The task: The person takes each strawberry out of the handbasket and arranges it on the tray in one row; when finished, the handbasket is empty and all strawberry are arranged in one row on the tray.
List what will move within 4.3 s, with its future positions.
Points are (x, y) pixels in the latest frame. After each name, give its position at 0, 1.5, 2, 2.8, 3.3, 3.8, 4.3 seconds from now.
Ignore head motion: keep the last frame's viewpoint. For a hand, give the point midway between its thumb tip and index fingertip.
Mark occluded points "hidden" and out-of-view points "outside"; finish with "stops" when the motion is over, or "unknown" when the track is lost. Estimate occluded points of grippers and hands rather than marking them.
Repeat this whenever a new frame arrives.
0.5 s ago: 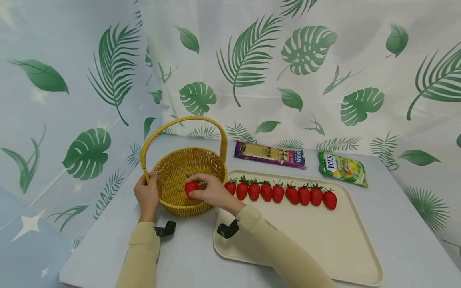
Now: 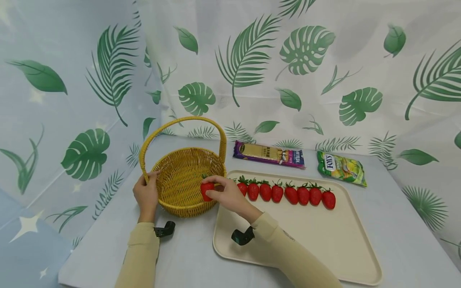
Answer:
red strawberry: (207, 190) (278, 198) (305, 194) (347, 197) (348, 199) (342, 199) (342, 199)
right hand: (212, 187) (283, 193) (311, 188) (354, 190) (357, 193) (352, 195) (353, 196)

